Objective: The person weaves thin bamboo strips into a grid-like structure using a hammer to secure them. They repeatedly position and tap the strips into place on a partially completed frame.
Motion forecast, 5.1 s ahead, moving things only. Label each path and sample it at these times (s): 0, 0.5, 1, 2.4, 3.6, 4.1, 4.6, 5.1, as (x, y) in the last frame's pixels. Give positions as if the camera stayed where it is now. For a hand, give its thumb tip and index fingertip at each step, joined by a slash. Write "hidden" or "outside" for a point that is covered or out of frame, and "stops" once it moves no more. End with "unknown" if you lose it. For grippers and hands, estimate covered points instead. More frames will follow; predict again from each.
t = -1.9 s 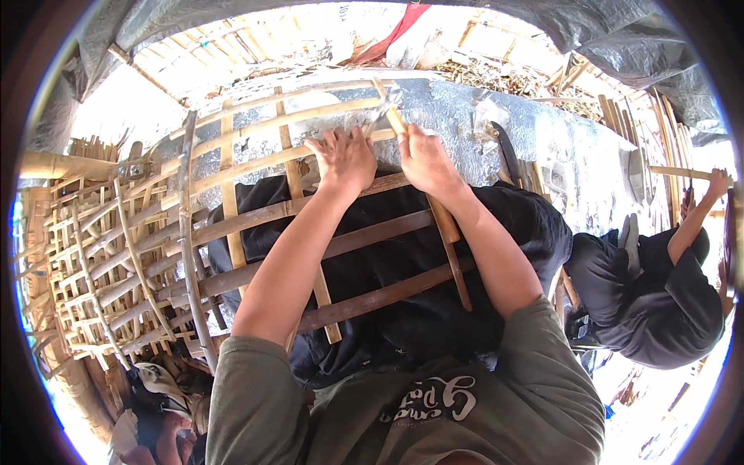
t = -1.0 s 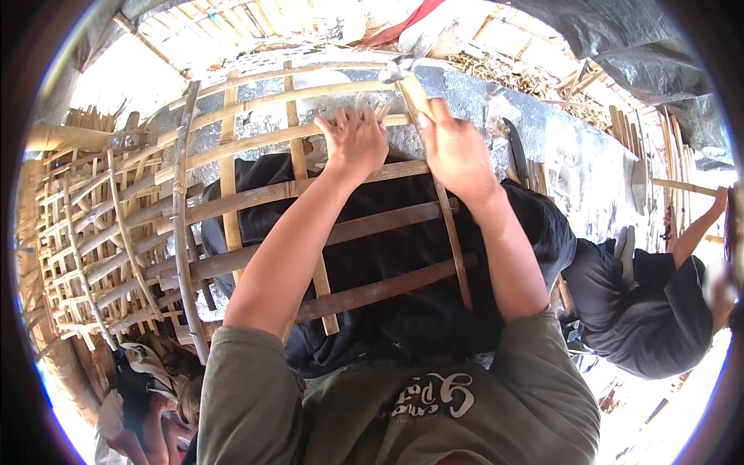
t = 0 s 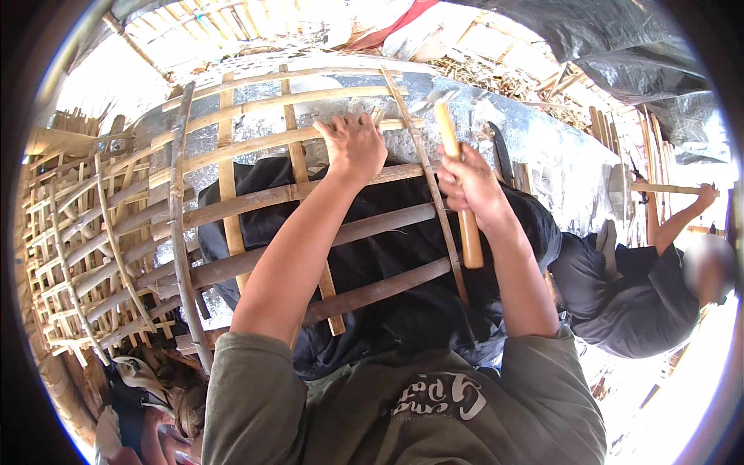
wooden-handled claw hammer: (456, 169) (425, 155) (434, 146) (425, 139) (440, 129) (440, 128) (439, 145) (445, 132)
long bamboo strip: hidden hidden (309, 322) (305, 331) stops
right hand: (446, 153)/(443, 156) (420, 155)/(427, 147) (425, 152)/(435, 145) (434, 163)/(437, 139) (451, 140)/(446, 122) (452, 142)/(449, 125) (450, 149)/(449, 138) (452, 144)/(451, 129)

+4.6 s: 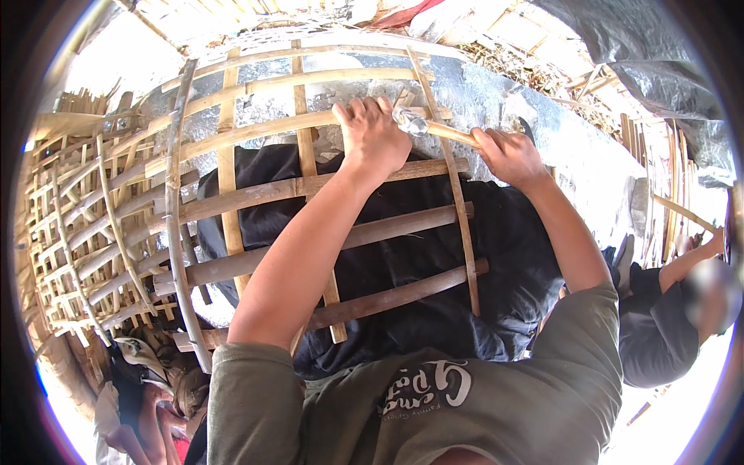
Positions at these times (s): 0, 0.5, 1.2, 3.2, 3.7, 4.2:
wooden-handled claw hammer: (465, 138) (471, 125) (470, 120) (510, 124) (507, 123) (492, 112)
long bamboo strip: (301, 331) (305, 328) (305, 333) (318, 208) (317, 207) (336, 196)
left hand: (397, 119)/(375, 102) (400, 116)/(378, 104) (402, 118)/(378, 106) (379, 99)/(372, 106) (377, 97)/(371, 103) (408, 85)/(407, 106)
right hand: (476, 144)/(477, 132) (479, 138)/(480, 122) (481, 137)/(481, 118) (496, 113)/(495, 108) (498, 124)/(501, 121) (484, 114)/(490, 114)

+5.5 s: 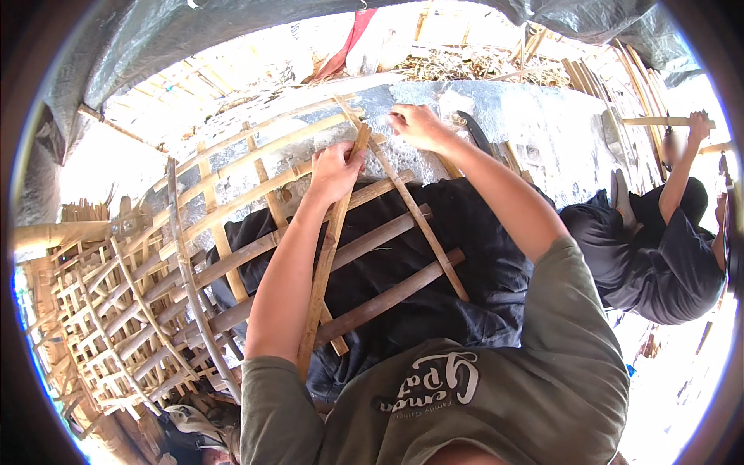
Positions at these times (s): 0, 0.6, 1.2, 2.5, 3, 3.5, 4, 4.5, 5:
left hand: (362, 152)/(358, 164) (364, 151)/(358, 163) (363, 151)/(358, 163) (351, 134)/(350, 149) (353, 137)/(353, 151) (358, 139)/(357, 151) (364, 140)/(364, 150) stops
right hand: (389, 118)/(392, 120) (370, 126)/(374, 125) (371, 125)/(375, 124) (381, 106)/(384, 105) (367, 119)/(367, 107) (367, 119)/(363, 110) (371, 108)/(370, 112) (370, 109)/(370, 110) (369, 113)/(368, 107)

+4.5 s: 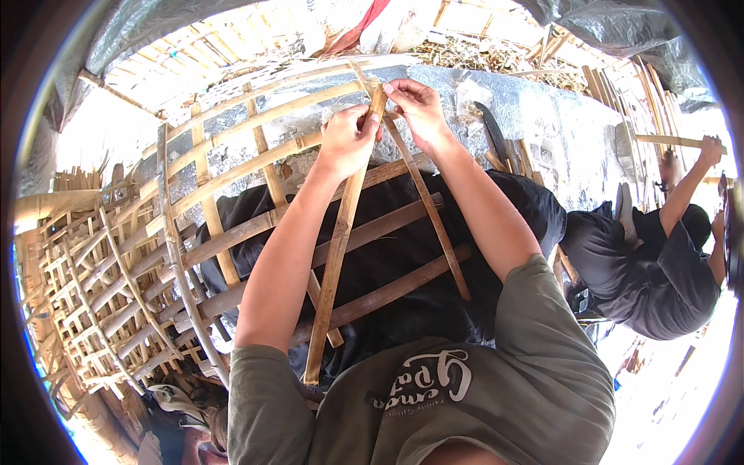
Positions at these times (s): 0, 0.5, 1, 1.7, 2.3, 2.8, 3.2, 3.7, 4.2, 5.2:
wooden-handled claw hammer: hidden hidden hidden hidden (445, 131) (453, 120) (493, 76) (437, 114) (483, 89) (446, 138)
long bamboo strip: (341, 232) (340, 227) (341, 228) (341, 229) (347, 222) (358, 229) (352, 246) (363, 232) (350, 236) (359, 234)
left hand: (376, 117)/(374, 132) (375, 115)/(375, 128) (372, 115)/(372, 130) (373, 116)/(373, 131) (368, 102)/(371, 111) (385, 119)/(386, 120) (385, 127)/(390, 130) (391, 122)/(399, 123) (381, 130)/(385, 131) (383, 125)/(389, 122)
right hand: (385, 88)/(385, 89) (385, 92)/(383, 85) (384, 95)/(380, 84) (384, 96)/(382, 86) (455, 146)/(457, 142) (452, 127)/(460, 120) (483, 73)/(486, 66) (398, 130)/(423, 115) (462, 88)/(474, 88) (487, 121)/(484, 110)

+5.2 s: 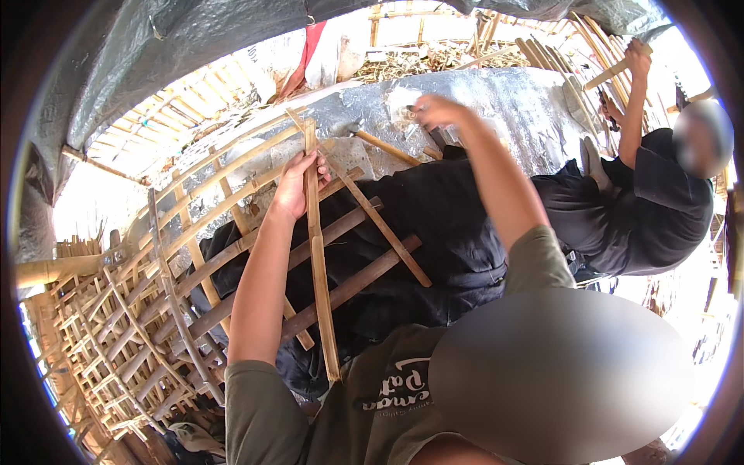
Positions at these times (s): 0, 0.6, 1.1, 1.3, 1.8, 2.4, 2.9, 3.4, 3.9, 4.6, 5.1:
long bamboo strip: (317, 249) (314, 248) (327, 249) (327, 251) (332, 249) (333, 248) (334, 247) (334, 247) (335, 247) (331, 246) (326, 247)
clear plastic bag of nails: hidden (500, 122) (688, 323) hidden hidden hidden hidden hidden hidden (708, 238) (570, 92)
right hand: (419, 120)/(415, 111) (506, 145)/(519, 119) (686, 334)/(710, 271) unknown

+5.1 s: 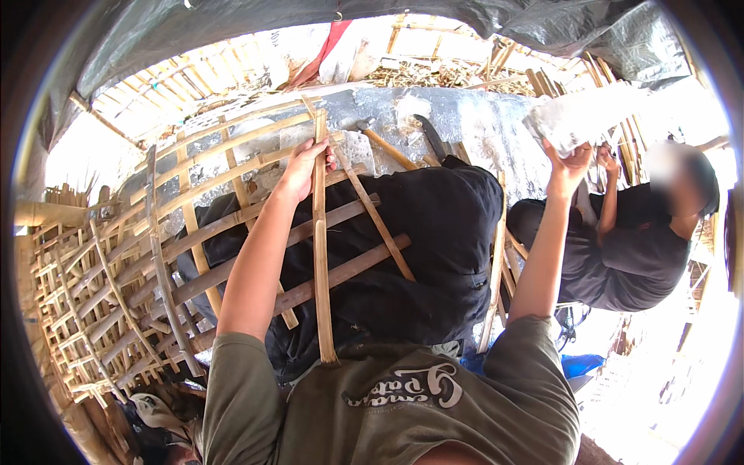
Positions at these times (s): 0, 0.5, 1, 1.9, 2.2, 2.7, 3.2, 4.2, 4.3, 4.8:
wooden-handled claw hammer: (388, 148) (388, 148) (388, 148) (388, 148) (388, 148) (384, 145) (396, 118) (388, 104) (385, 99) (378, 96)
long bamboo strip: (320, 232) (317, 232) (318, 228) (315, 229) (315, 230) (315, 230) (321, 231) (336, 241) (332, 245) (316, 238)
clear plastic bag of nails: (572, 121) (521, 123) (510, 140) (507, 134) stops
left hand: (325, 140)/(330, 138) (323, 141)/(331, 139) (325, 139)/(333, 138) (310, 137)/(320, 137) (310, 137)/(320, 137) (311, 138)/(321, 140) (316, 140)/(322, 144) (344, 159)/(327, 140) (339, 162)/(327, 143) (334, 151)/(331, 149)
right hand: (546, 141)/(573, 134) (502, 142)/(521, 146) (489, 165)/(511, 159) (494, 122)/(501, 115) (411, 152)/(416, 142) (393, 156)/(395, 146) (391, 119)/(400, 119) (372, 104)/(383, 107) (375, 100)/(387, 102) (369, 98)/(380, 99)

